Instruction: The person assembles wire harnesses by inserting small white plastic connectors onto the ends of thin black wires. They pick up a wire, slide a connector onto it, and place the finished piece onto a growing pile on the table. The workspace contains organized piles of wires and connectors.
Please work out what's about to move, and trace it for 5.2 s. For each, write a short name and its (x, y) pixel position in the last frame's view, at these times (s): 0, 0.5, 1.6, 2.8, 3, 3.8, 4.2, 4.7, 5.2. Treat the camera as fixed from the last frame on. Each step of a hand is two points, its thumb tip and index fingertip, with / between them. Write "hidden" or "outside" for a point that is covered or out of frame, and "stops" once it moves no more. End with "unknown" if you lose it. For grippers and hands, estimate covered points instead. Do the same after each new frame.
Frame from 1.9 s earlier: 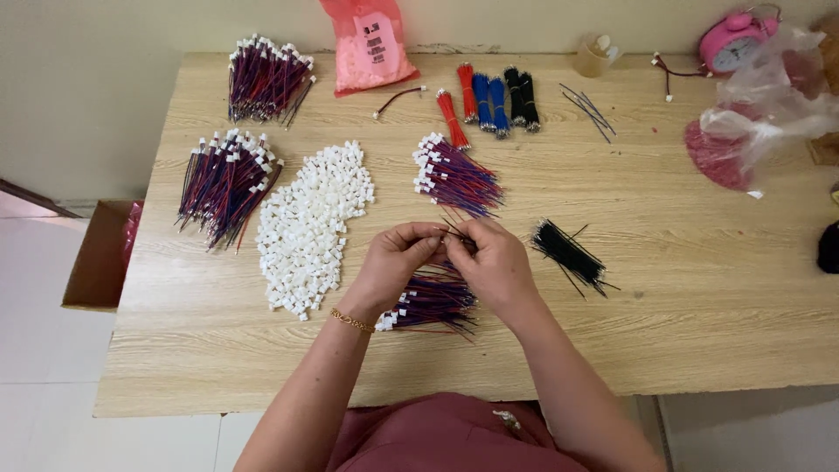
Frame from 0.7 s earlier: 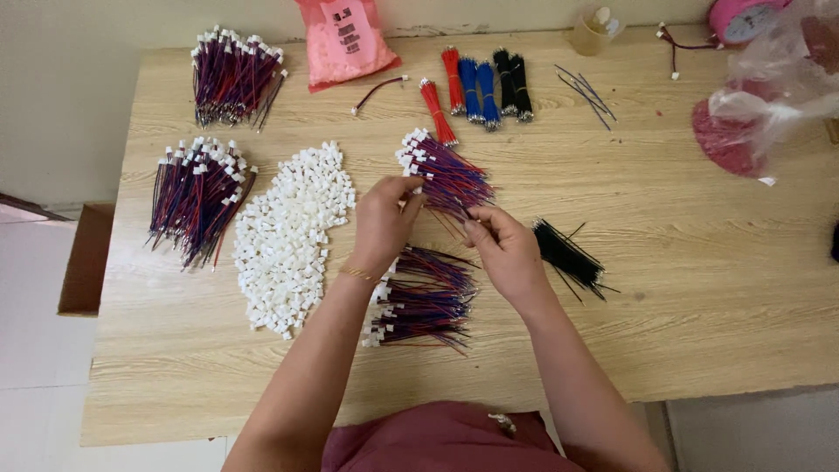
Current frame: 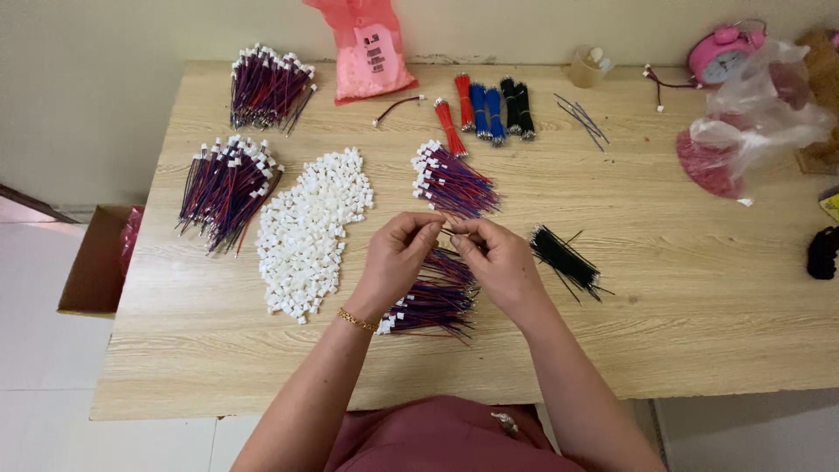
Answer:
few thin black wires: (469, 237) (468, 241) (472, 236) (461, 245) (463, 245) (457, 237) (460, 233) (456, 236) (479, 219)
left hand: (432, 222)/(441, 217) (433, 238)/(441, 224) (429, 240)/(431, 221) (431, 241)/(434, 228) (431, 240)/(433, 227) (433, 239)/(435, 229) (432, 230)/(433, 218) (433, 240)/(434, 229) (427, 190)/(420, 175)
right hand: (457, 239)/(452, 228) (456, 246)/(455, 239) (459, 237)/(461, 233) (449, 245)/(454, 244) (447, 249)/(448, 246) (445, 241)/(445, 241) (446, 235)/(447, 233) (447, 239)/(445, 239) (472, 219)/(470, 213)

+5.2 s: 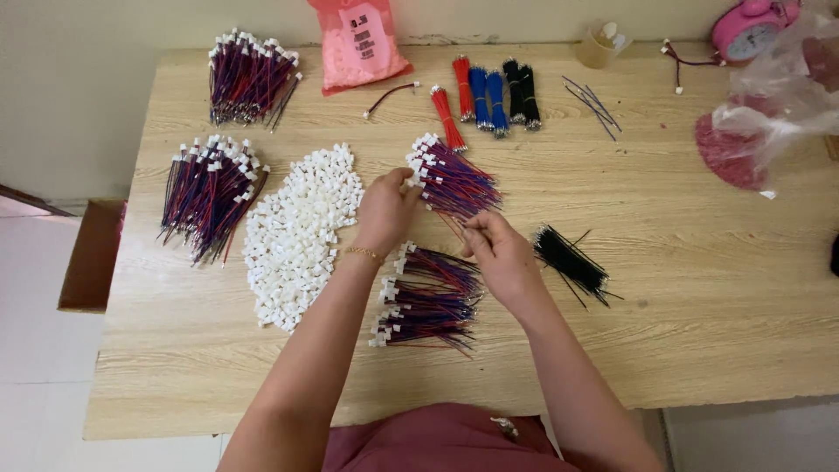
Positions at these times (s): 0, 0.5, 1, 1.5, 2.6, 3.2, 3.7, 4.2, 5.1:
few thin black wires: (476, 232) (476, 237) (467, 260) (463, 261) (460, 261) hidden hidden hidden hidden
pile of loose black wires: (570, 261) (570, 261) (570, 261) (570, 261) (570, 261) (570, 261) (557, 253) (555, 248) (569, 263)
wire harness with white connector: (433, 199) (436, 214) (439, 247) (438, 251) (439, 250) (437, 253) (444, 259) (446, 262) hidden
left hand: (421, 193)/(413, 177) (401, 198)/(402, 185) (420, 242)/(426, 229) (422, 247)/(429, 237) (422, 249)/(428, 235) (426, 252)/(429, 244) (414, 262)/(422, 252) (407, 281)/(417, 271) (526, 330)/(543, 303)
right hand: (469, 233)/(466, 225) (462, 237)/(462, 233) (452, 254)/(450, 255) (448, 258)/(451, 261) (451, 257)/(456, 259) (439, 260)/(442, 259) (572, 258)/(569, 242) (554, 260)/(561, 245) (586, 240)/(585, 235)

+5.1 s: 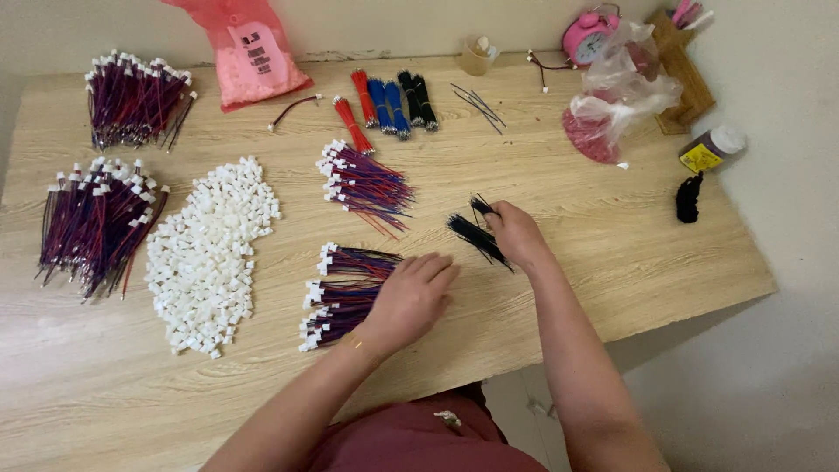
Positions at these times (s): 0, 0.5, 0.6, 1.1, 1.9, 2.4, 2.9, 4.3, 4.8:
handful of black wires: (485, 208) (487, 209) (484, 210) (544, 170) (389, 275) (366, 276) (361, 266) (375, 211) (360, 255)
wire harness with white connector: hidden hidden hidden hidden hidden hidden hidden (325, 202) (330, 253)
left hand: (447, 299)/(457, 272) (481, 269)/(483, 231) (482, 268)/(482, 233) (476, 274)/(480, 237) (351, 266)/(362, 259) (350, 277)/(352, 269) (341, 267)/(348, 261) (299, 204)/(298, 194) (319, 259)/(326, 245)
right hand: (488, 216)/(488, 212) (481, 209)/(482, 209) (474, 216)/(479, 213) (530, 179)/(521, 181) (383, 287)/(386, 285) (353, 285)/(357, 287) (351, 269)/(350, 276) (355, 210)/(357, 213) (338, 256)/(343, 248)

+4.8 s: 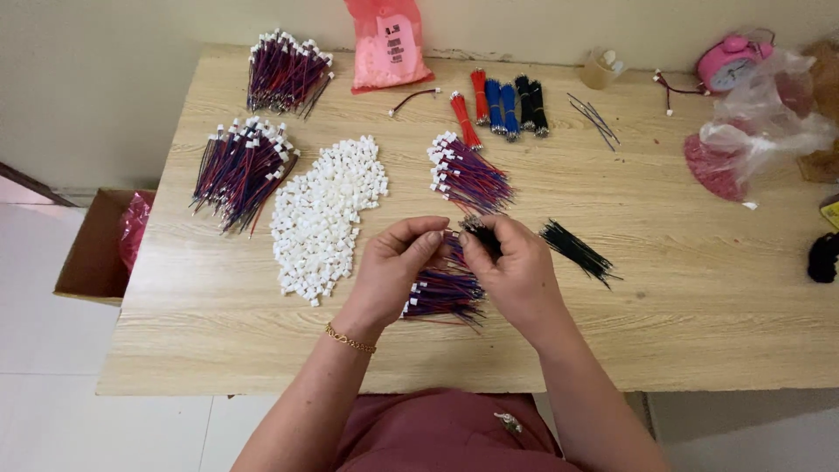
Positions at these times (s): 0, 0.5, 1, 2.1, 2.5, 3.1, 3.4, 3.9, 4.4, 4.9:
handful of black wires: (484, 237) (477, 249) (483, 244) (471, 245) (557, 199) (508, 208) (506, 209) (492, 228) (491, 233) (484, 233)
wire harness with white connector: hidden hidden hidden hidden hidden (466, 199) (461, 192) (466, 227) (462, 234) (457, 237)
left hand: (435, 236)/(443, 225) (432, 247)/(442, 235) (438, 245)/(447, 233) (441, 249)/(449, 243) (422, 228)/(426, 220) (443, 192)/(444, 183) (426, 185)/(431, 176) (455, 223)/(460, 217) (446, 234)/(454, 226) (443, 236)/(451, 224)
right hand: (463, 234)/(468, 228) (456, 250)/(459, 244) (462, 242)/(468, 243) (459, 246)/(463, 244) (542, 198)/(532, 207) (507, 201)/(491, 215) (501, 211)/(493, 223) (477, 229)/(474, 229) (473, 235)/(474, 233) (467, 238)/(473, 231)

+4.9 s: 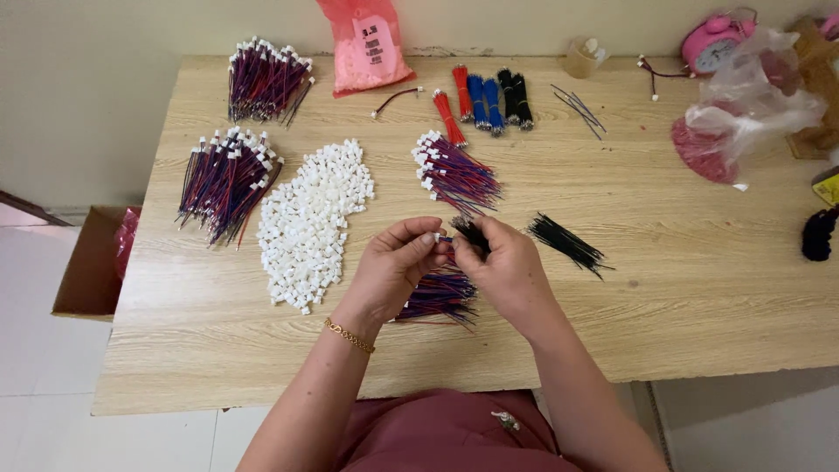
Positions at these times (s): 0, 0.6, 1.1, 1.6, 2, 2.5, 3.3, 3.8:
handful of black wires: (471, 233) (466, 237) (540, 185) (497, 198) (492, 204) (477, 215) (488, 230) (482, 232)
wire harness with white connector: hidden hidden hidden (458, 199) (455, 193) (454, 211) (456, 228) (452, 232)
left hand: (431, 238)/(438, 226) (440, 236)/(446, 229) (420, 215)/(420, 210) (436, 191)/(436, 182) (433, 185)/(437, 178) (447, 211)/(452, 202) (440, 226)/(452, 219) (437, 225)/(453, 223)
right hand: (454, 239)/(460, 232) (446, 236)/(456, 229) (523, 185)/(514, 191) (485, 199)/(486, 212) (479, 205)/(481, 214) (462, 214)/(459, 214) (471, 229)/(473, 231) (463, 234)/(468, 230)

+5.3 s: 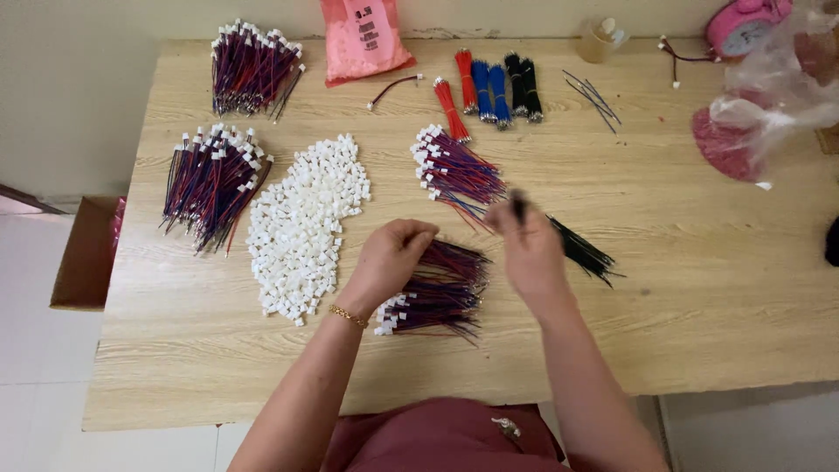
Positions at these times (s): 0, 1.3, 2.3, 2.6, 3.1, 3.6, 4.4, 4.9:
handful of black wires: (518, 207) (476, 239) (482, 253) (482, 251) (478, 245) (477, 245) (487, 226) (503, 209)
wire harness with white connector: hidden (454, 229) (451, 240) (452, 241) (449, 238) (450, 238) (450, 246) hidden
left hand: (431, 234)/(435, 228) (451, 233)/(450, 223) (435, 233)/(441, 221) (436, 234)/(442, 220) (434, 231)/(440, 219) (437, 232)/(441, 220) (430, 232)/(433, 223) (430, 183)/(428, 174)
right hand: (503, 203)/(489, 221) (466, 242)/(458, 235) (460, 252)/(462, 249) (460, 245)/(465, 245) (458, 242)/(464, 245) (459, 244)/(468, 250) (476, 227)/(468, 241) (492, 207)/(494, 227)

